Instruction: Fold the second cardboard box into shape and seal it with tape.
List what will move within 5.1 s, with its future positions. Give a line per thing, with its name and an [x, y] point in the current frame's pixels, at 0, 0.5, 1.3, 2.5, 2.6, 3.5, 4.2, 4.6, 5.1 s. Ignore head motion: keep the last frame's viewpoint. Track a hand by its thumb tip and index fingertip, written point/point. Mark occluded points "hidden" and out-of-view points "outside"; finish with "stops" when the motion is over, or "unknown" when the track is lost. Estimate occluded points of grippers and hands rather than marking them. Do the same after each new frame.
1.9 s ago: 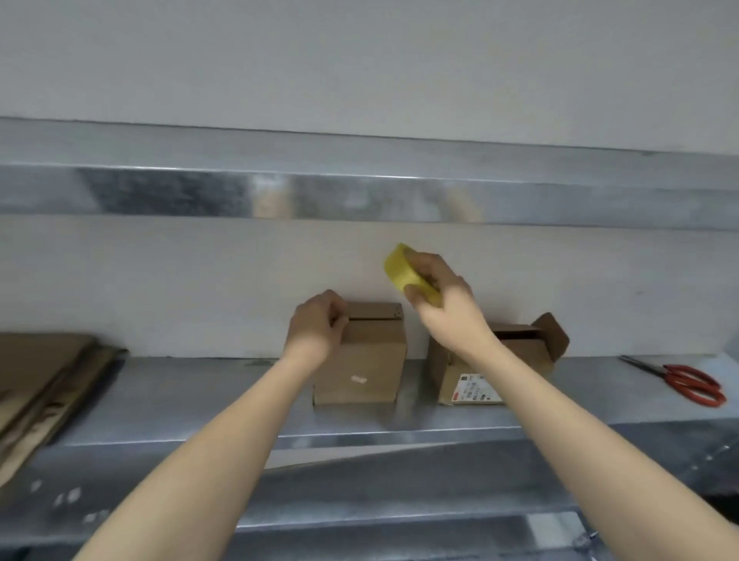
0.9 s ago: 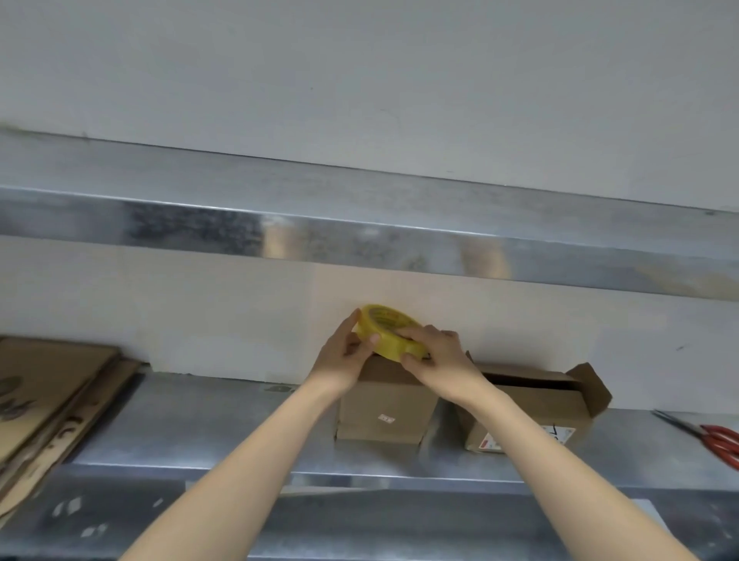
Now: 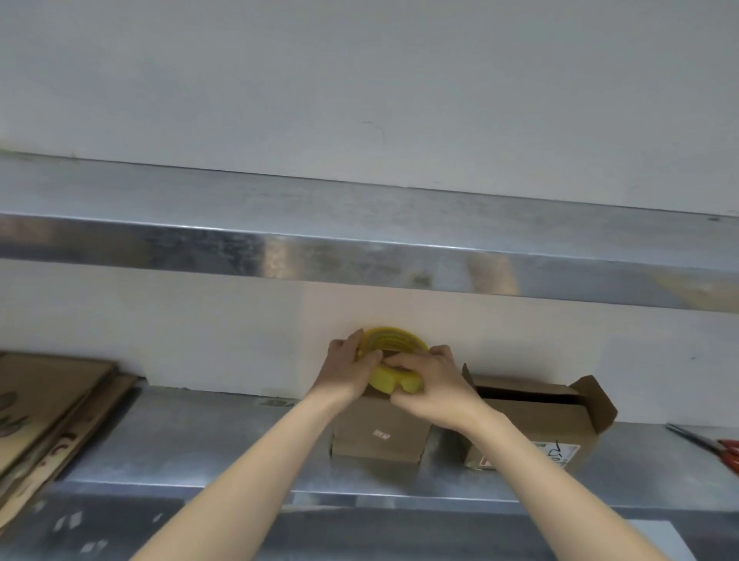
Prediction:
yellow tape roll: [393, 359] [395, 361] [398, 357] [413, 353] [413, 354] [417, 340] [417, 333] [426, 329] [427, 341]
left hand: [380, 347]/[366, 330] [384, 348]/[367, 335] [356, 337]/[357, 348] [392, 333]/[396, 330] [392, 338]/[392, 332] [391, 330]/[392, 325] [411, 344]/[404, 305] [409, 330]/[403, 298] [403, 316]/[413, 308]
right hand: [391, 389]/[374, 369] [400, 385]/[395, 379] [371, 383]/[379, 374] [391, 368]/[390, 363] [393, 370]/[393, 363] [401, 360]/[407, 356] [409, 347]/[400, 328] [415, 343]/[422, 354] [418, 356]/[422, 359]

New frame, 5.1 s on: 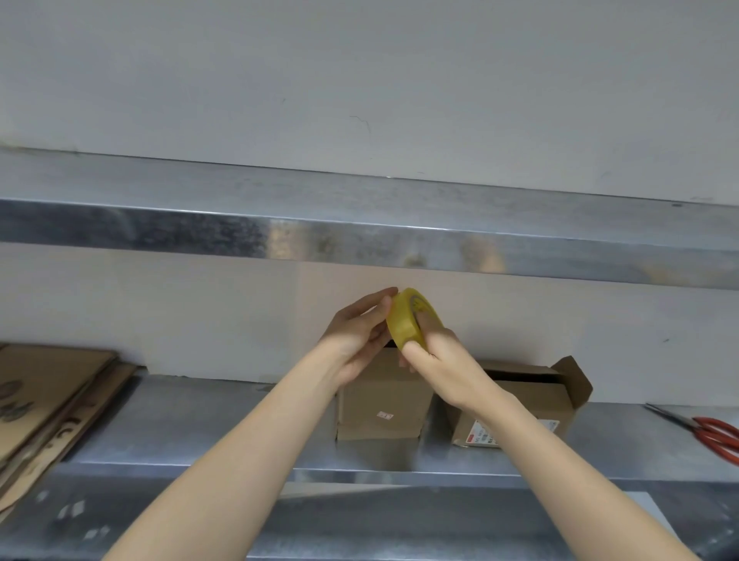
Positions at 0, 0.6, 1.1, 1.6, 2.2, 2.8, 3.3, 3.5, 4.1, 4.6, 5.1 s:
yellow tape roll: [412, 322] [415, 343] [426, 335] [435, 342] [438, 341] [442, 342] [445, 340] [444, 339] [439, 342] [437, 321] [435, 324]
left hand: [390, 300]/[399, 292] [392, 302]/[405, 310] [415, 321]/[412, 297] [420, 333]/[417, 311] [416, 332]/[416, 333] [410, 318]/[420, 315] [431, 327]/[425, 317] [427, 325]/[429, 321] [413, 340]/[405, 331] [426, 318]/[422, 307] [407, 311]/[405, 316]
right hand: [403, 334]/[406, 337] [405, 323]/[407, 348] [416, 325]/[409, 329] [426, 316]/[423, 345] [436, 305]/[421, 330] [434, 320]/[426, 340] [433, 314]/[429, 342] [433, 313]/[426, 338] [429, 339]/[424, 346] [428, 321]/[422, 319] [426, 324]/[421, 320]

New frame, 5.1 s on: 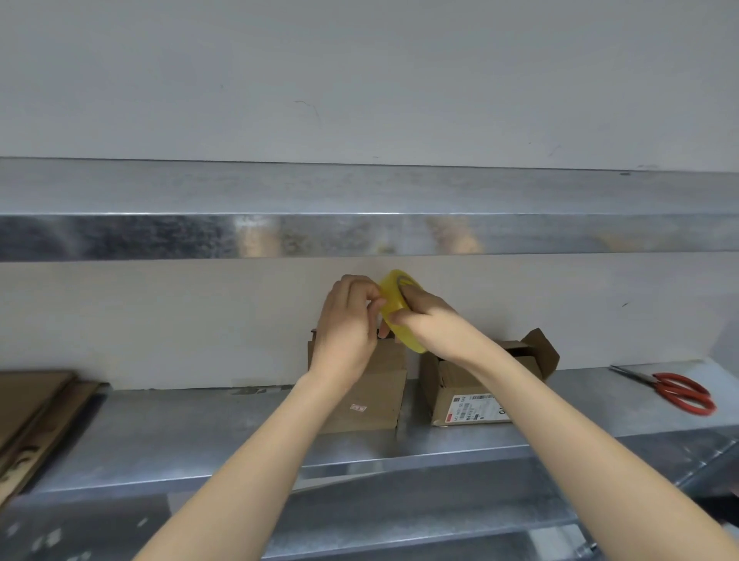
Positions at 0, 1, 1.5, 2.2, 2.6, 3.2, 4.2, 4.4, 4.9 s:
yellow tape roll: [403, 310] [407, 313] [398, 306] [420, 288] [429, 282] [412, 301] [434, 313] [428, 309] [406, 318]
left hand: [373, 300]/[372, 305] [383, 298]/[386, 300] [360, 286]/[364, 287] [377, 278]/[378, 282] [343, 278]/[339, 270] [412, 243]/[414, 232] [378, 234]/[377, 227] [343, 269]/[351, 247] [343, 353]/[349, 308]
right hand: [393, 311]/[389, 307] [396, 312]/[389, 308] [389, 306]/[389, 313] [401, 313]/[393, 290] [449, 311]/[433, 301] [405, 314]/[433, 289] [426, 306]/[433, 294] [416, 309]/[416, 282] [374, 345]/[388, 289]

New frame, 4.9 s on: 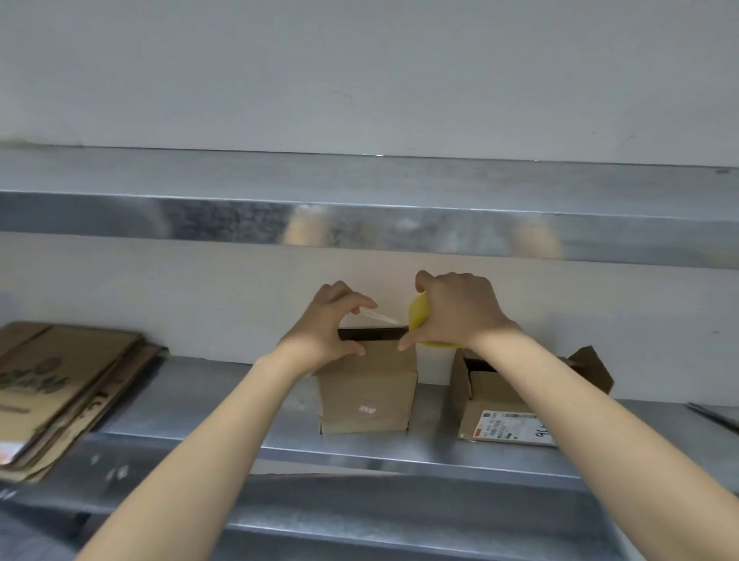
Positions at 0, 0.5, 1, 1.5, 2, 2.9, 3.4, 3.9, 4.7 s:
yellow tape roll: [434, 319] [435, 332] [433, 327] [431, 322] [413, 319] [416, 320] [416, 319] [415, 320] [409, 323]
left hand: [366, 348]/[376, 304] [366, 349]/[371, 304] [357, 352]/[356, 325] [356, 346]/[345, 335] [337, 334]/[325, 324] [331, 316]/[313, 347] [329, 326]/[322, 342] [328, 336]/[322, 358] [359, 328]/[360, 310]
right hand: [396, 344]/[419, 288] [391, 357]/[406, 315] [392, 358]/[400, 317] [390, 357]/[389, 315] [384, 358]/[382, 325] [383, 357]/[384, 324] [383, 357]/[384, 324] [385, 357]/[385, 324] [387, 351]/[380, 309]

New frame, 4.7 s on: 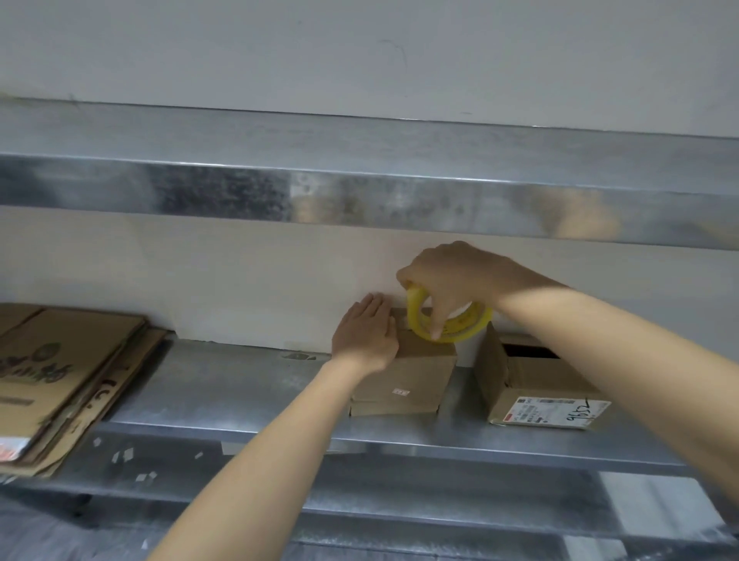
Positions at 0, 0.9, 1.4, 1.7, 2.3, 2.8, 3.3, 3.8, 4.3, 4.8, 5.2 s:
yellow tape roll: [448, 308] [485, 310] [486, 315] [482, 324] [491, 329] [485, 336] [479, 347] [475, 353] [472, 355] [565, 349] [565, 349]
plain small cardboard box: [402, 363] [397, 359] [394, 363] [384, 359] [394, 361] [394, 362] [399, 360] [402, 357] [411, 353] [408, 360] [430, 363]
left hand: [388, 312]/[385, 292] [389, 314]/[386, 292] [376, 319]/[378, 295] [360, 316]/[364, 290] [375, 325]/[388, 300] [375, 326]/[393, 302] [406, 322]/[412, 302] [420, 330]/[430, 309] [453, 330]/[459, 306] [466, 369]/[453, 307] [488, 360]/[474, 294]
right hand: [425, 337]/[415, 292] [440, 315]/[473, 293] [441, 326]/[474, 300] [436, 332]/[473, 310] [449, 341]/[487, 315] [446, 346]/[477, 322] [460, 365]/[467, 336] [465, 368]/[475, 343] [473, 365]/[465, 328] [534, 305]/[536, 290] [617, 305]/[620, 306]

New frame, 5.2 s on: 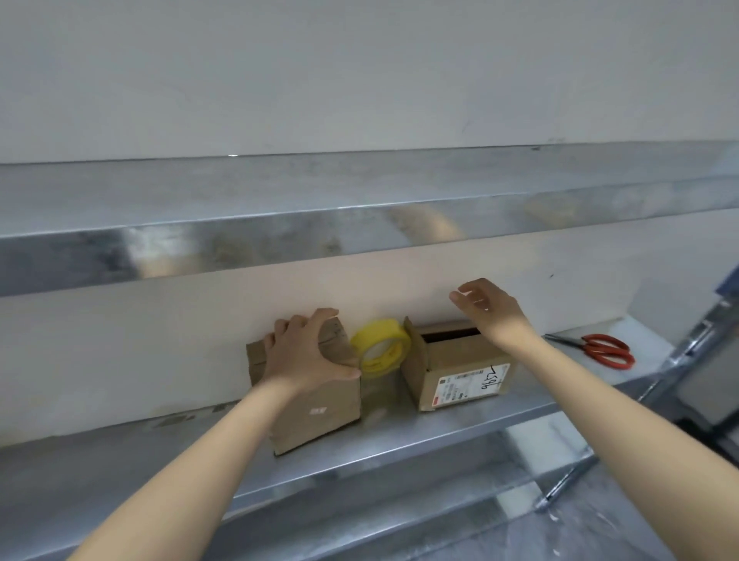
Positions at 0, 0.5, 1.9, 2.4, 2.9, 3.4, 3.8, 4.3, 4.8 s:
plain small cardboard box: [306, 387] [395, 370] [417, 367] [418, 368] [416, 368] [412, 368] [407, 370] stops
red-handled scissors: [593, 348] hidden [612, 356] [621, 341] [629, 258] [607, 345] [572, 354] [556, 345] [546, 350]
left hand: [359, 369]/[338, 309] [442, 358]/[413, 305] [459, 352]/[425, 302] [460, 353]/[428, 300] [460, 353]/[421, 300] [457, 352]/[417, 306] [451, 355]/[413, 308] [452, 355]/[412, 310] [446, 357]/[422, 307]
right hand: [452, 291]/[458, 291] [548, 301]/[548, 303] [585, 350]/[599, 344] [605, 343]/[620, 332] [583, 249]/[592, 248] [496, 327]/[522, 365] [481, 336]/[493, 377] [470, 326]/[472, 365] [459, 348]/[476, 366]

